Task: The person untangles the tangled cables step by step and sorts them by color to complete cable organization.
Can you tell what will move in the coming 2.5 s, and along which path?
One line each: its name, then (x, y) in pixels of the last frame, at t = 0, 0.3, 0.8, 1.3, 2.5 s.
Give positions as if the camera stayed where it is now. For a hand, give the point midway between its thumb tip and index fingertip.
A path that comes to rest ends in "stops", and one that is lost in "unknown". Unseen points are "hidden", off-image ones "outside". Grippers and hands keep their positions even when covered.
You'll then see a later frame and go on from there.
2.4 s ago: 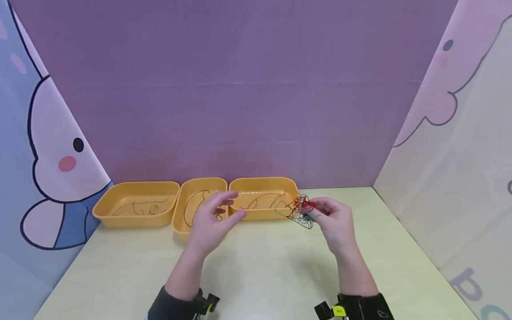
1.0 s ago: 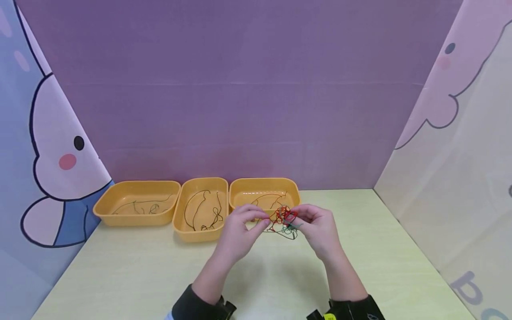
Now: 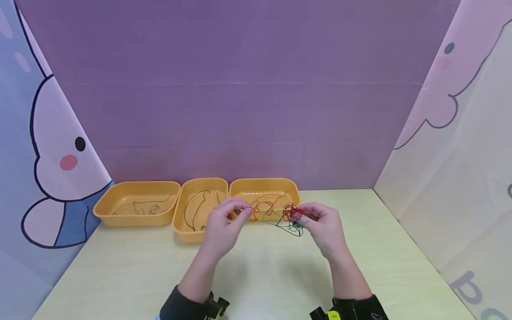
tangled bundle of colored wires: (291, 218) (293, 217) (301, 213) (302, 214) hidden
curly red wire: (265, 209) (256, 204) (220, 190) (221, 190) hidden
left hand: (249, 206) (240, 203) (212, 195) (210, 195) unknown
right hand: (290, 210) (293, 210) (300, 207) (301, 206) unknown

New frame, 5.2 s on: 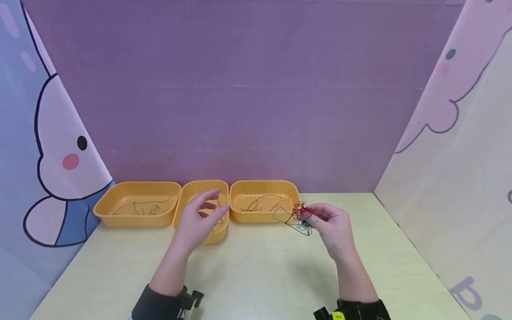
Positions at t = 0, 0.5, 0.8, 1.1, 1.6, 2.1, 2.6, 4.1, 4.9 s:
tangled bundle of colored wires: (301, 216) (300, 217) (297, 218) (293, 219) (291, 220) (291, 221) (294, 215) (311, 205) (309, 207)
long green wire: (279, 212) (278, 212) (275, 211) (273, 214) (275, 215) (273, 214) (273, 213) (214, 214) (208, 201)
coiled green wire: hidden hidden hidden hidden hidden hidden (294, 227) (308, 221) (305, 222)
left hand: (225, 197) (230, 201) (243, 204) (259, 208) (266, 213) (261, 216) (254, 216) (197, 209) (190, 204)
right hand: (300, 209) (299, 210) (295, 211) (292, 212) (289, 213) (289, 214) (293, 211) (311, 204) (308, 205)

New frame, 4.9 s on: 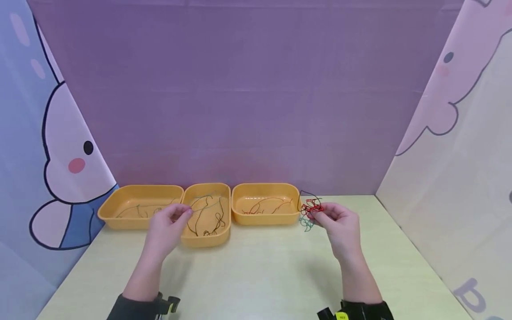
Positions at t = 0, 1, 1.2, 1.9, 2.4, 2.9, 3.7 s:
long green wire: (210, 204) (169, 191) (163, 190) (157, 192) (156, 200) (154, 205) hidden
left hand: (193, 207) (158, 190) (152, 188) (142, 193) (141, 192) (145, 185) unknown

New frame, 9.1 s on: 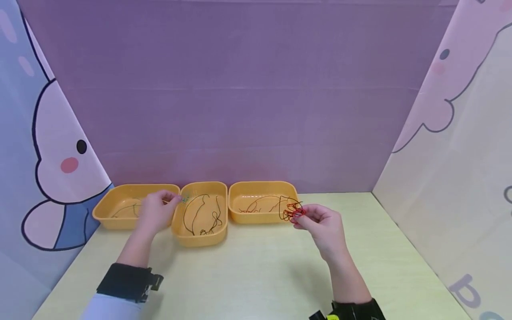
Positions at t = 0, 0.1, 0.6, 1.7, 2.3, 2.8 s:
tangled bundle of colored wires: (292, 210) (292, 209) (292, 209) (297, 207) (301, 205) hidden
coiled green wire: (186, 199) (179, 195) (160, 201) (157, 212) stops
left hand: (181, 196) (175, 194) (158, 200) (169, 183) (191, 190) unknown

